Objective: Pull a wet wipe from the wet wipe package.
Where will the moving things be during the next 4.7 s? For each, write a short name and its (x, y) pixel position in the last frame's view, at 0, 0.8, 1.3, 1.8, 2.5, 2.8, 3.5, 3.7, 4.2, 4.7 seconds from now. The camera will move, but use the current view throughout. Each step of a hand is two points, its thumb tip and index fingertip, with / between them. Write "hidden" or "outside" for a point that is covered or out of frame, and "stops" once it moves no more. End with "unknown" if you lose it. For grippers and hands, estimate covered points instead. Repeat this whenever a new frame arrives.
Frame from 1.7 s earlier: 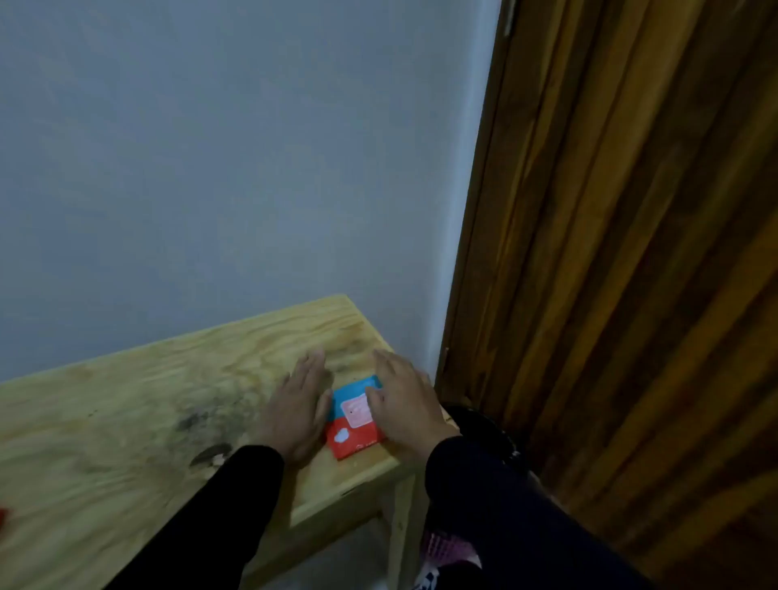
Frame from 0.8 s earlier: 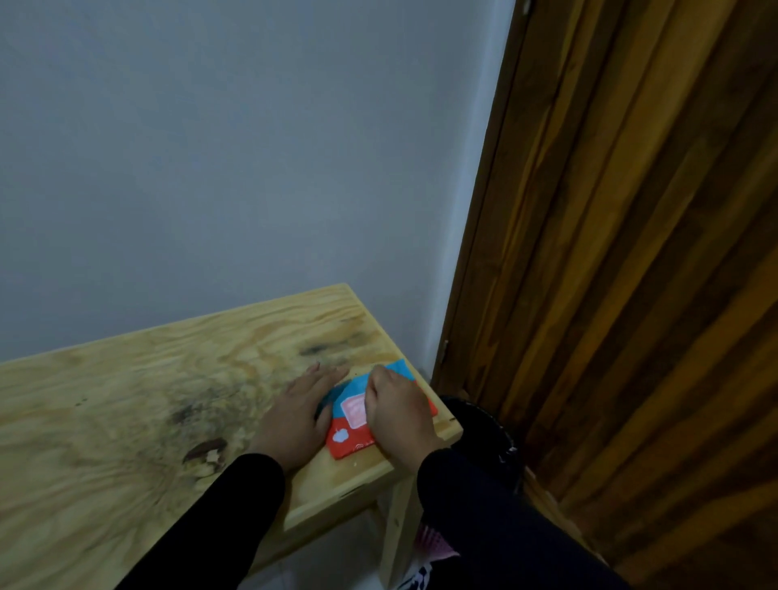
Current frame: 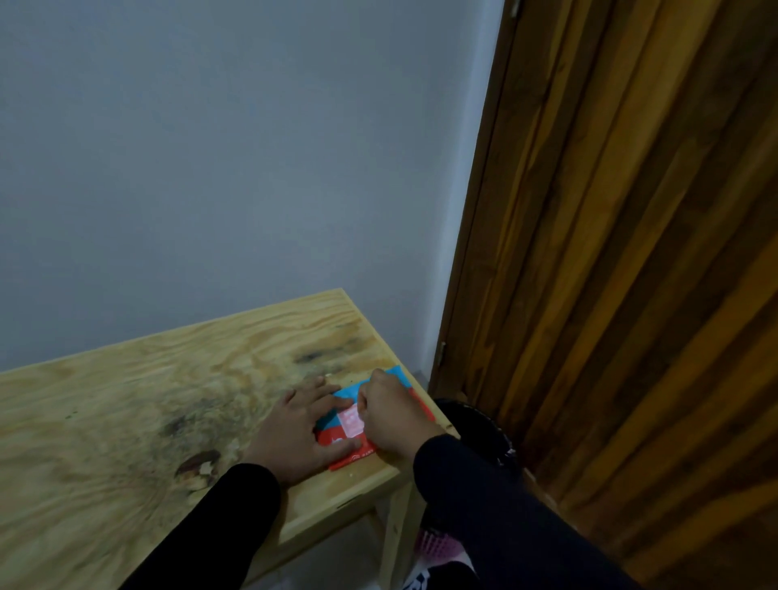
left hand: (357, 442)/(353, 397) (358, 443)/(353, 395) (358, 443)/(353, 397) (358, 443)/(353, 395) (379, 432)/(352, 407) stops
right hand: (364, 402)/(362, 395) (370, 408)/(361, 395) (370, 406)/(362, 395) (366, 411)/(363, 395) (379, 399)/(366, 404) (374, 397)/(367, 403) (368, 400)/(366, 405) (370, 400)/(366, 406) (371, 407)/(370, 411) (372, 398)/(372, 404)

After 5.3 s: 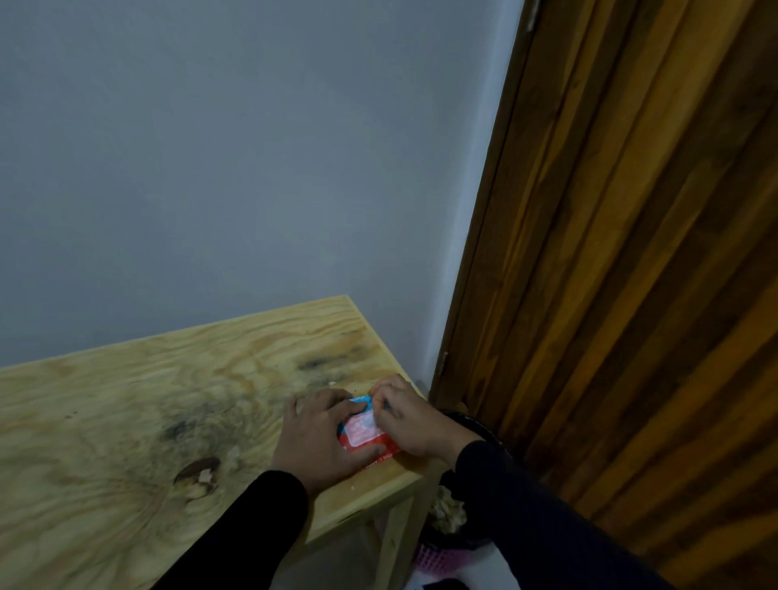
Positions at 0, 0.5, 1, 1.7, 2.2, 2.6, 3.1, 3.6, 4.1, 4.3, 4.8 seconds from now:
red and blue wet wipe package: (366, 429) (370, 434) (368, 435) (371, 433) (371, 433) (379, 429) (368, 437) (365, 438) (381, 433) stops
white wet wipe: hidden hidden hidden (372, 416) (374, 406) (340, 378) (374, 399) (376, 404) (419, 348) (499, 347) outside
left hand: (386, 450)/(365, 410) (372, 431)/(370, 401) (371, 430)/(372, 404) (373, 433)/(369, 414) (374, 435)/(370, 415) (374, 432)/(366, 400) (356, 420)/(370, 405) (349, 416)/(364, 393) (422, 369)/(416, 354) (483, 358)/(484, 359) outside/(774, 376)
right hand: (374, 408)/(374, 414) (376, 407)/(378, 418) (367, 415)/(365, 421) (373, 397)/(367, 401) (375, 384)/(371, 388) (366, 323)/(361, 323) (372, 405)/(378, 397) (362, 429)/(379, 403) (425, 345)/(429, 341) (515, 329)/(515, 327) outside

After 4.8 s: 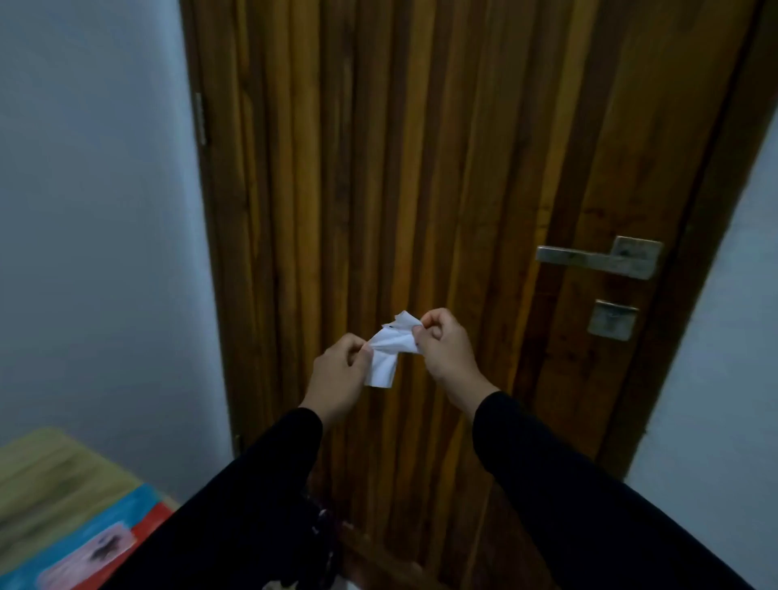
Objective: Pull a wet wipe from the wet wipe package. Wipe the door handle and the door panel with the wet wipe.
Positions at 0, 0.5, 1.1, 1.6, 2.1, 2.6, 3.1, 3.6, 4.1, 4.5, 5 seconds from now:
white wet wipe: (391, 346) (503, 328) (560, 309) (615, 193) (617, 173) (611, 193) (643, 221) (654, 201) (576, 217) (591, 230) (630, 230)
left hand: (370, 343)/(374, 352) (487, 305)/(500, 315) (559, 294)/(561, 301) (519, 190)/(524, 193) (491, 196)/(498, 144) (482, 206)/(495, 146) (480, 211)/(495, 146) (473, 213)/(495, 147) stops
right hand: (416, 324)/(415, 325) (513, 334)/(510, 336) (569, 319)/(569, 304) (638, 201)/(639, 188) (640, 178)/(633, 169) (626, 214)/(622, 188) (667, 248)/(657, 222) (684, 197)/(668, 195) (595, 217)/(578, 220) (613, 235)/(594, 231) (653, 247)/(637, 235)

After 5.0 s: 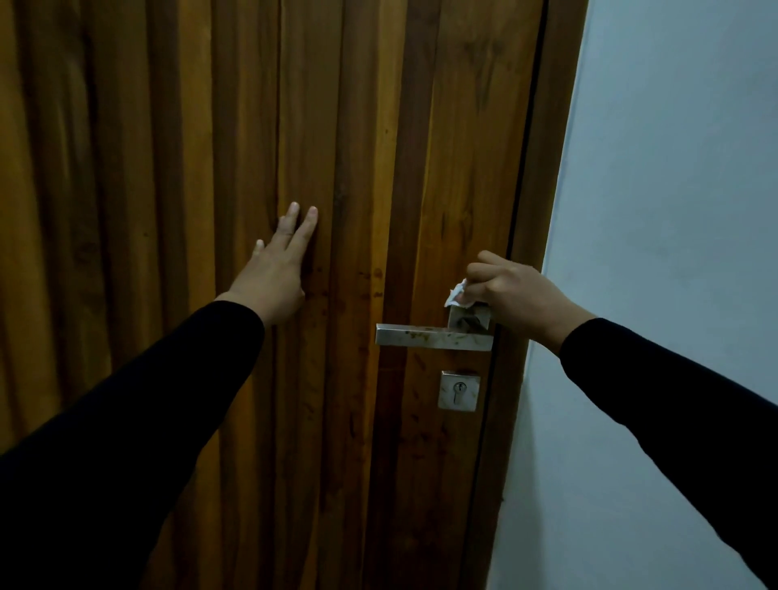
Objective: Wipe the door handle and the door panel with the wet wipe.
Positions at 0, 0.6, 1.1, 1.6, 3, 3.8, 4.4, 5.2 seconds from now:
white wet wipe: (459, 296) (438, 280) (436, 318) (450, 318) (475, 317) (468, 313) (475, 326) (457, 323)
right hand: (482, 313)/(466, 301) (453, 267)/(434, 268) (430, 314)/(422, 319) (455, 311)/(446, 319) (503, 308)/(474, 314) (475, 306)/(462, 303) (479, 316)/(469, 313) (459, 316)/(463, 318)

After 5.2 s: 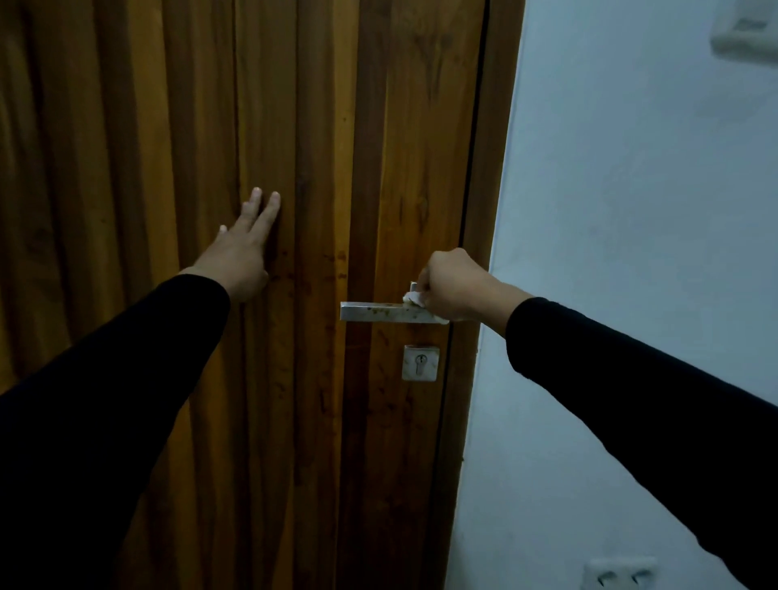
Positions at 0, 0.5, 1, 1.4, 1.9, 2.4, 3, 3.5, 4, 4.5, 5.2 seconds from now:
white wet wipe: (416, 299) (371, 306) (339, 311) (315, 311) (366, 232) (351, 261) (327, 238) (331, 300) (307, 273) (294, 234) (276, 272)
right hand: (417, 292)/(422, 295) (371, 294)/(382, 298) (338, 293)/(354, 296) (310, 296)/(317, 297) (376, 235)/(368, 224) (355, 252)/(350, 256) (337, 231)/(330, 233) (334, 289)/(329, 291) (315, 267)/(308, 267) (299, 223)/(299, 231) (276, 257)/(278, 259)

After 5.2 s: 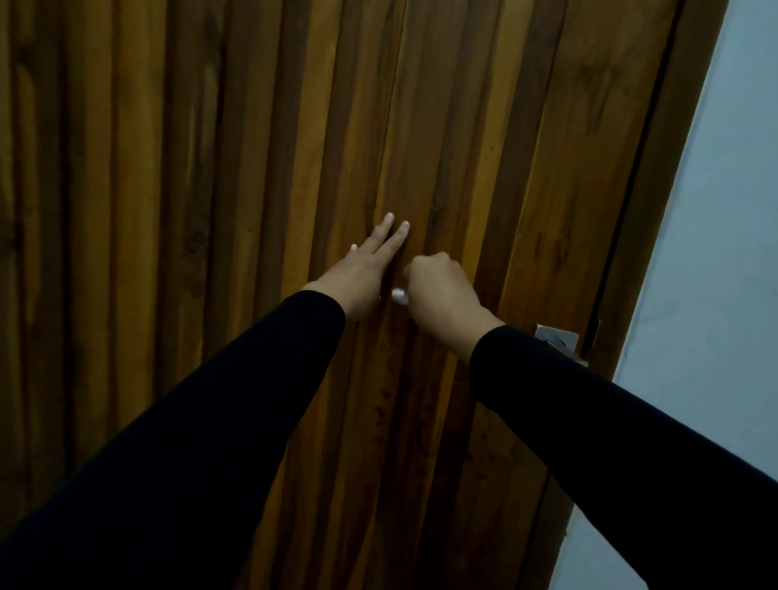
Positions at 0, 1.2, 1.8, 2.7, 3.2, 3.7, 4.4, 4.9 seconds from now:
white wet wipe: (400, 297) (390, 301) (375, 373) (376, 395) (427, 352) (431, 366) (412, 346) (409, 403)
left hand: (365, 285)/(407, 220) (347, 324)/(367, 242) (355, 340)/(363, 250) (345, 332)/(366, 257) (344, 334)/(362, 256) (360, 338)/(362, 257) (386, 346)/(395, 263) (386, 348)/(394, 263)
right hand: (403, 281)/(403, 284) (401, 313)/(397, 304) (388, 389)/(387, 387) (390, 391)/(386, 389) (437, 366)/(432, 349) (445, 376)/(436, 365) (424, 362)/(421, 351) (421, 418)/(412, 408)

